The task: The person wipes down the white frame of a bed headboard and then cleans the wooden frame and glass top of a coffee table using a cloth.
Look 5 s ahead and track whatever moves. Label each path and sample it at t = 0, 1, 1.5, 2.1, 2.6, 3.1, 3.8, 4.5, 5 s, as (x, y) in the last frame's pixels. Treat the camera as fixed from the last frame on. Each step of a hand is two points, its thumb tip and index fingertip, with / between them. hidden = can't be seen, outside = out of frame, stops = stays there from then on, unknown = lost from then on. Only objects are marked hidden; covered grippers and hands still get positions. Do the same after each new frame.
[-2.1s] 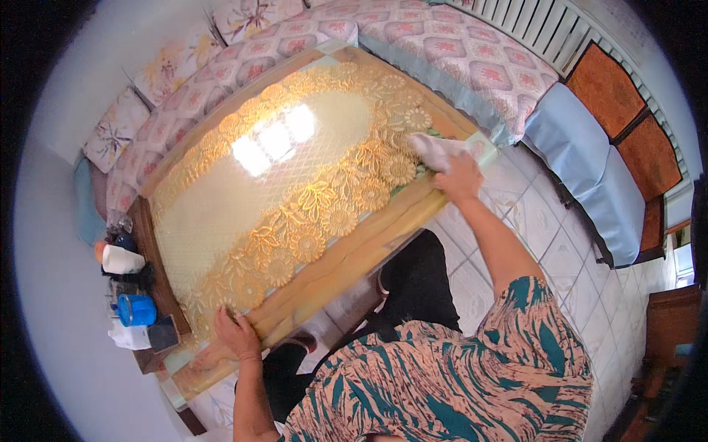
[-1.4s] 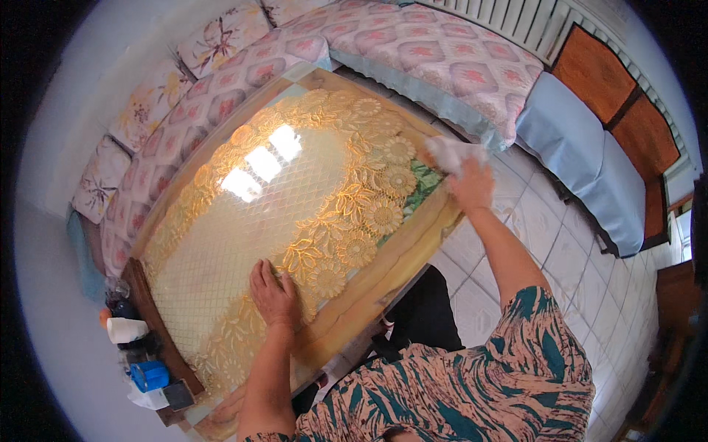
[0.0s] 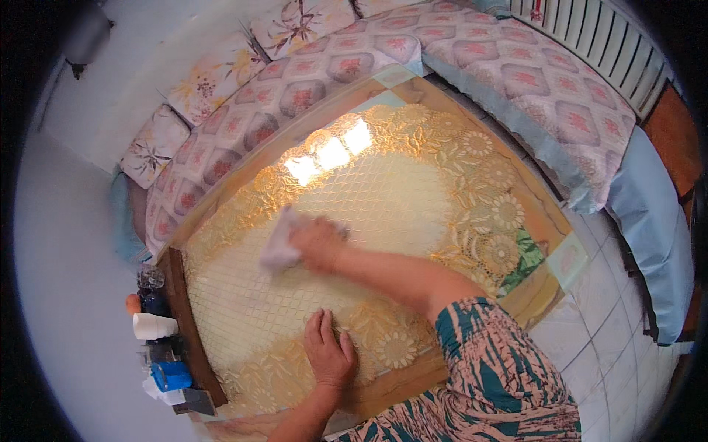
pale gray cleaning cloth: (288, 240) (479, 265) (489, 256) (287, 287) (511, 185) (285, 217) (500, 188) (303, 283) (360, 191)
left hand: (341, 337)/(324, 315) (342, 321)/(327, 301) (268, 363)/(247, 353) (270, 372)/(248, 362) (269, 375)/(246, 364) (277, 377)/(252, 365) (275, 375)/(250, 364) stops
right hand: (309, 255)/(298, 243) (479, 299)/(488, 270) (489, 288)/(501, 260) (309, 305)/(297, 284) (501, 211)/(512, 192) (299, 234)/(298, 214) (485, 209)/(501, 191) (330, 304)/(312, 280) (355, 216)/(374, 198)

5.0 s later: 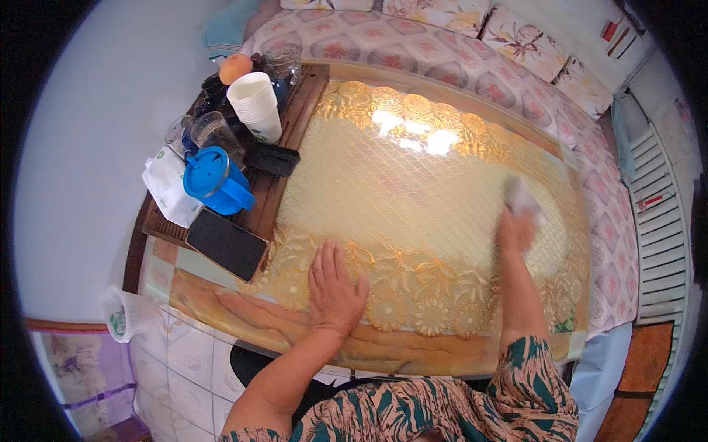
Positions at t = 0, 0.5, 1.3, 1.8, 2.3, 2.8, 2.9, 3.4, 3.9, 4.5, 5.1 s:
pale gray cleaning cloth: (523, 202) (324, 162) (545, 309) (375, 293) (367, 295) (467, 235) (465, 215) (323, 183) (283, 291) (167, 249) (156, 253)
left hand: (362, 277)/(336, 247) (362, 282)/(338, 254) (361, 266)/(344, 250) (330, 327)/(302, 302) (394, 334)/(380, 295) (471, 275)/(476, 245) (472, 250)/(475, 222) (343, 211)/(332, 187) (296, 324)/(292, 298) (184, 268)/(171, 254) (181, 264)/(168, 254)
right hand: (506, 212)/(523, 214) (323, 198)/(316, 167) (524, 323)/(544, 314) (379, 323)/(392, 288) (455, 324)/(473, 295) (453, 333)/(472, 302) (452, 335)/(470, 302) (455, 332)/(472, 301) (461, 322)/(475, 294) (466, 325)/(478, 297) (465, 330)/(479, 301)

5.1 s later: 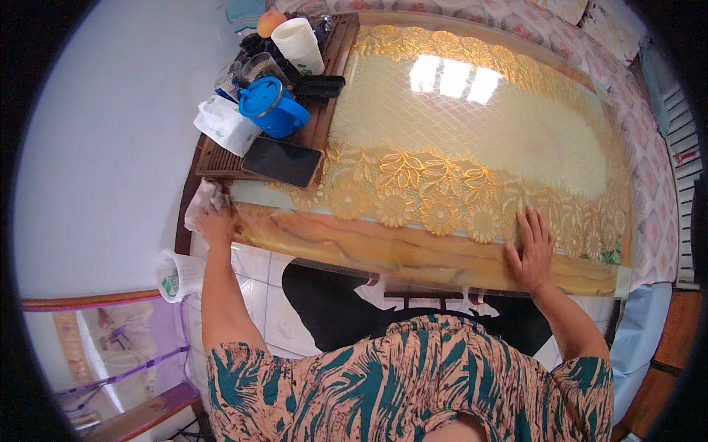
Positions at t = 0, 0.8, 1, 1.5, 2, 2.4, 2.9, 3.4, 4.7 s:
pale gray cleaning cloth: (206, 203) (438, 208) (439, 215) (444, 219) (453, 232) (470, 224) (592, 250) (468, 178) (490, 197)
left hand: (231, 210)/(218, 204) (446, 246)/(441, 210) (433, 223)/(403, 192) (422, 223)/(428, 209) (413, 227)/(390, 197) (358, 198)/(346, 178) (354, 206)/(344, 187) (359, 219)/(347, 202) (348, 212)/(337, 207)
right hand: (513, 245)/(524, 214) (494, 232)/(508, 207) (459, 230)/(477, 211) (462, 232)/(461, 207) (477, 238)/(493, 209) (434, 255)/(448, 220) (562, 251)/(580, 236) (451, 209)/(449, 177) (474, 226)/(482, 198)

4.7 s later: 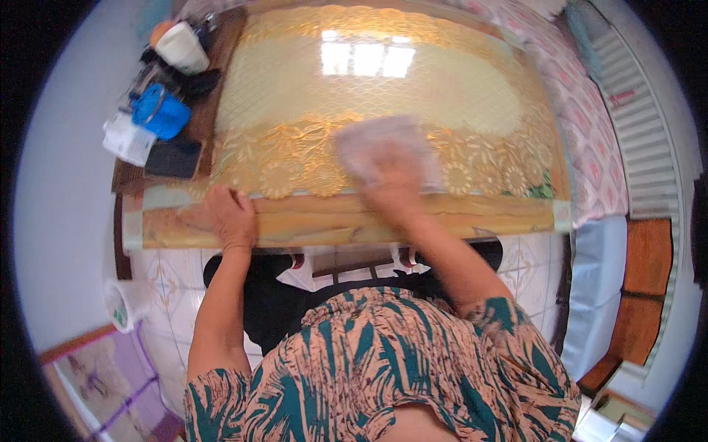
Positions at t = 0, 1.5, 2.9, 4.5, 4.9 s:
pale gray cleaning cloth: (387, 152) (551, 179) (559, 163) (342, 158) (515, 137)
left hand: (245, 194)/(235, 190) (354, 147)/(345, 126) (351, 155)/(338, 133) (272, 168)/(256, 148) (271, 171)/(251, 151)
right hand: (377, 185)/(378, 154) (526, 174)/(541, 163) (544, 162)/(556, 152) (344, 202)/(336, 163) (496, 141)/(509, 127)

